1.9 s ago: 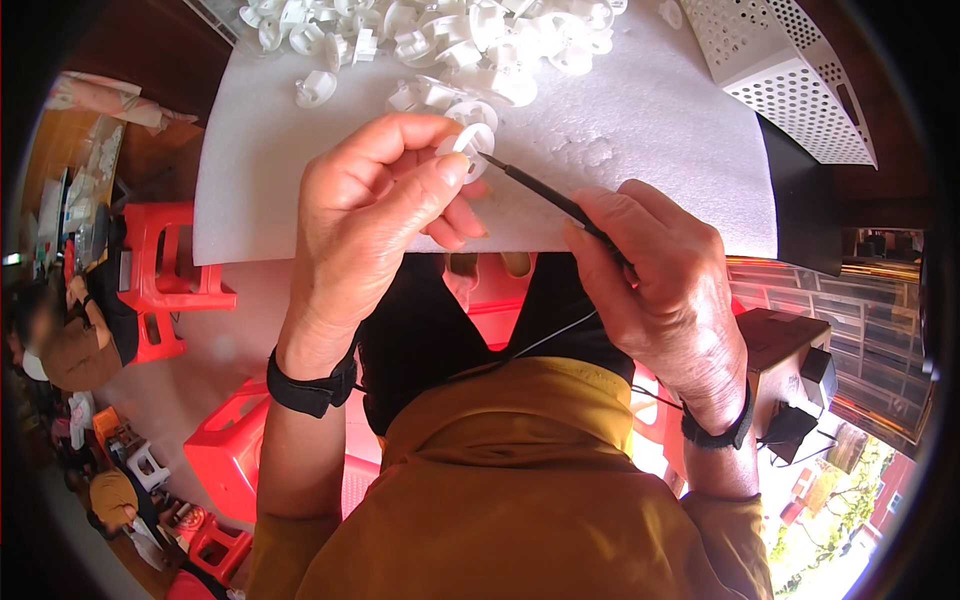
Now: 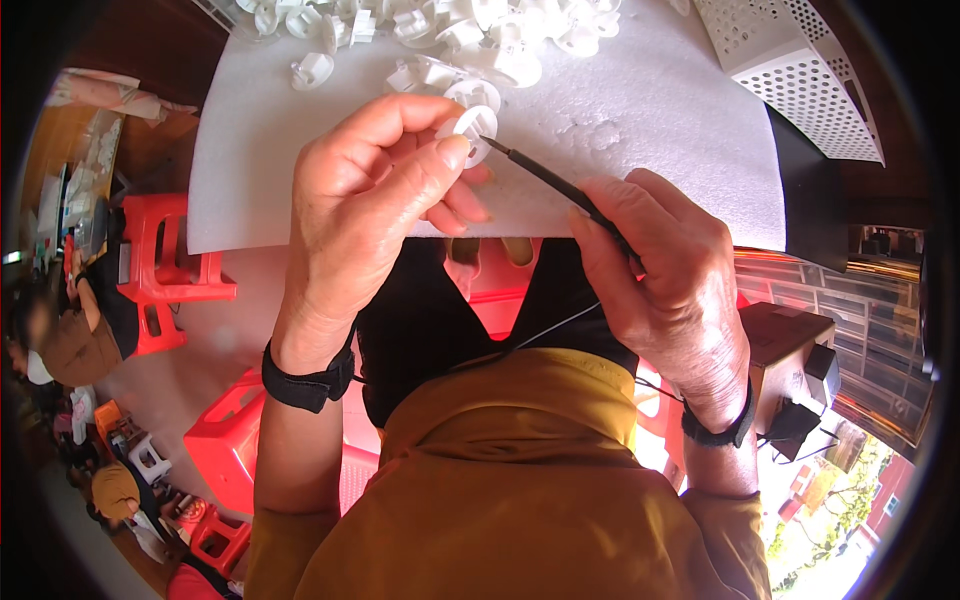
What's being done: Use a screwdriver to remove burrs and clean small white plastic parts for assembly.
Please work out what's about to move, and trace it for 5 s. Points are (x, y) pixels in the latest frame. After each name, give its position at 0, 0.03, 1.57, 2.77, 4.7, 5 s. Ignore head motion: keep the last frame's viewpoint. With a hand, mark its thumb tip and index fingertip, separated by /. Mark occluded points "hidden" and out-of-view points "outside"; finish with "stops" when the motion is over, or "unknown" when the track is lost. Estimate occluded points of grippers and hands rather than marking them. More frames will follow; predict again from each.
black-handled screwdriver: (570, 192) (570, 192) (567, 184) (561, 181) (553, 202) (544, 199)
round white plastic part: (473, 136) (472, 136) (466, 129) (461, 130) (455, 152) (450, 151)
left hand: (454, 138)/(468, 120) (451, 138)/(467, 119) (436, 128)/(461, 112) (438, 135)/(461, 112) (418, 158)/(445, 124) (416, 152)/(444, 125)
right hand: (596, 222)/(593, 192) (596, 222)/(592, 192) (597, 216)/(592, 186) (592, 210)/(586, 182) (594, 244)/(584, 202) (592, 239)/(579, 195)

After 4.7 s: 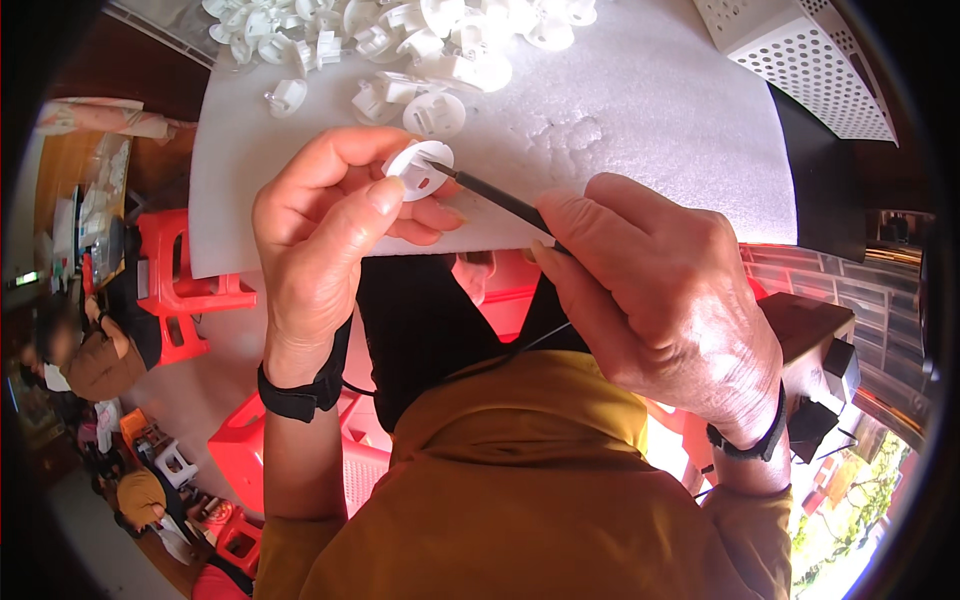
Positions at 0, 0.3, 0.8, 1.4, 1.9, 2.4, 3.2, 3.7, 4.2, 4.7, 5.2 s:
round white plastic part: (422, 169) (417, 169) (426, 173) (428, 169) (439, 177) (435, 168) stops
left hand: (382, 181)/(413, 141) (379, 176)/(411, 142) (395, 178)/(420, 145) (395, 175)/(422, 144) (402, 184)/(433, 148) (405, 175)/(431, 140) (396, 171)/(422, 137) (396, 162)/(426, 126) (398, 168)/(428, 136) stops
right hand: (574, 253)/(557, 212) (572, 249)/(552, 203) (581, 254)/(560, 206) (580, 254)/(559, 206) (582, 260)/(561, 221) (571, 256)/(556, 222) (544, 259)/(526, 224) (545, 249)/(533, 216) (540, 260)/(528, 220) (535, 261)/(529, 222) unknown

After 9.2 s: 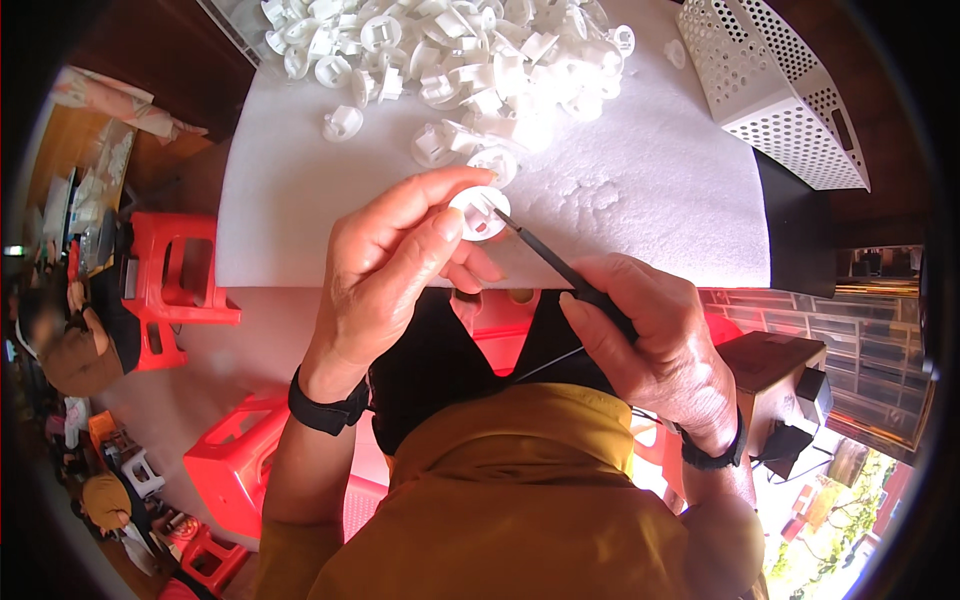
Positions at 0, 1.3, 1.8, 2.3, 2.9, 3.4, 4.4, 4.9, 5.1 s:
black-handled screwdriver: (569, 273) (561, 271) (548, 259) (551, 254) (553, 265) (559, 275) stops
left hand: (448, 205)/(480, 179) (478, 232)/(489, 189) (468, 216)/(482, 178) (458, 204)/(480, 177) (471, 219)/(487, 176) (482, 224)/(501, 195) (482, 219)/(497, 199) stops
right hand: (578, 308)/(580, 285) (592, 310)/(580, 267) (573, 298)/(566, 258) (579, 295)/(568, 252) (580, 302)/(569, 258) (584, 315)/(574, 276) stops

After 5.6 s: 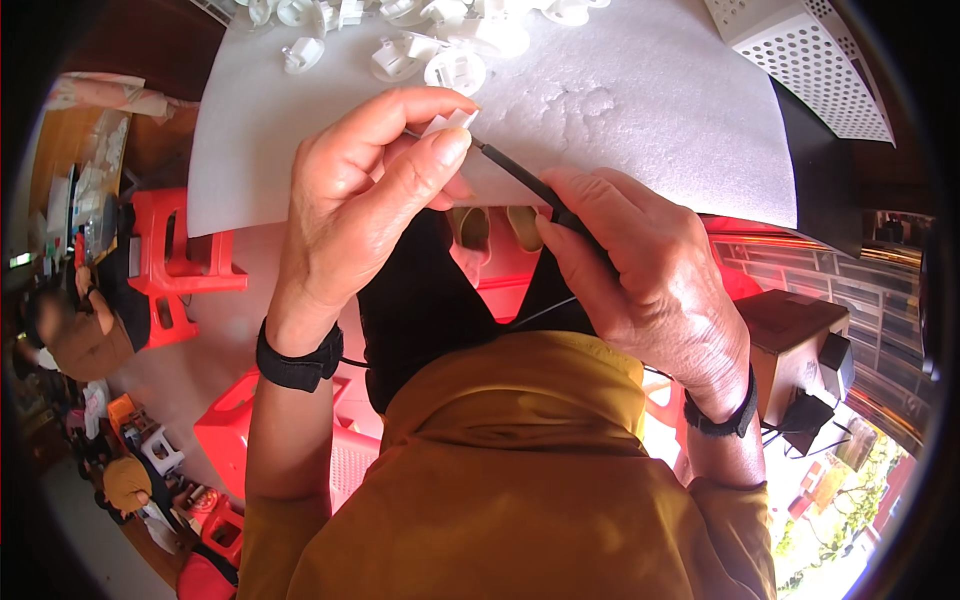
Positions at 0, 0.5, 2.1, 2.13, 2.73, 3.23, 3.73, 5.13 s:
black-handled screwdriver: (549, 196) (551, 201) (539, 186) (537, 186) (521, 180) (537, 184) (594, 149) outside
round white plastic part: (451, 126) (452, 128) (428, 129) (429, 128) (425, 132) (415, 118) (473, 166) hidden
left hand: (458, 138)/(468, 112) (453, 140)/(472, 115) (395, 117)/(442, 95) (393, 115)/(443, 95) (387, 110)/(441, 100) (375, 106)/(430, 87) (452, 162)/(480, 100) (425, 113)/(442, 88)
right hand: (572, 232)/(562, 193) (565, 241)/(558, 191) (585, 235)/(577, 195) (583, 234)/(576, 194) (564, 228)/(555, 186) (580, 238)/(567, 197) (551, 233)/(595, 164) outside

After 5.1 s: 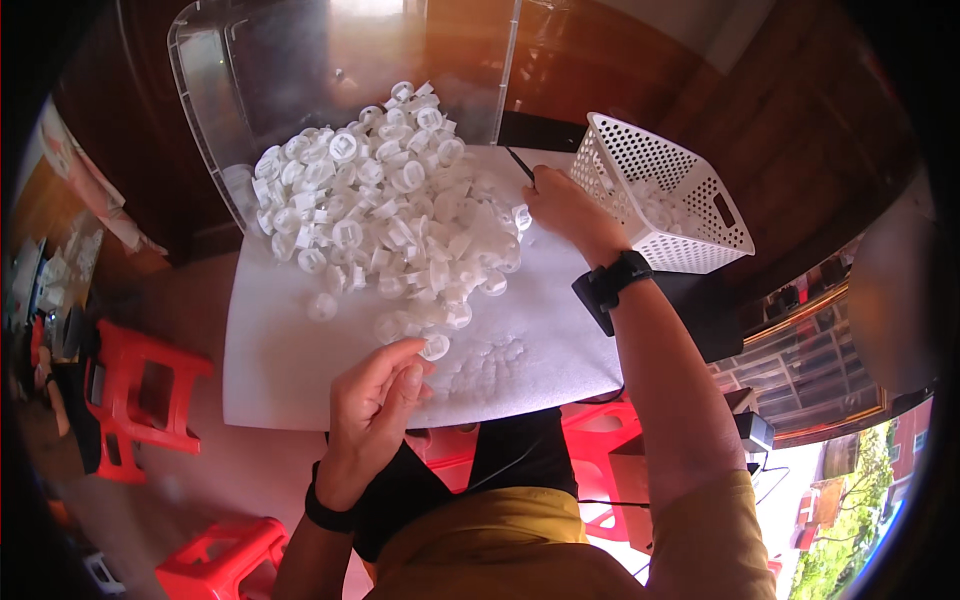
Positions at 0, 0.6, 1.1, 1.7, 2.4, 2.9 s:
black-handled screwdriver: (533, 177) (454, 211) (504, 222) (546, 232) (565, 301) (538, 326)
round white plastic part: hidden hidden hidden (527, 255) (522, 318) (503, 353)
left hand: (419, 370)/(422, 346) (436, 380)/(431, 341) (468, 364)/(463, 325) (477, 387)/(472, 349) (457, 359)/(449, 325) (497, 367)/(489, 325)
right hand: (527, 189)/(538, 183) (454, 227)/(462, 226) (508, 241)/(512, 232) (543, 254)/(558, 264) (533, 317)/(531, 334) (513, 350)/(514, 362)

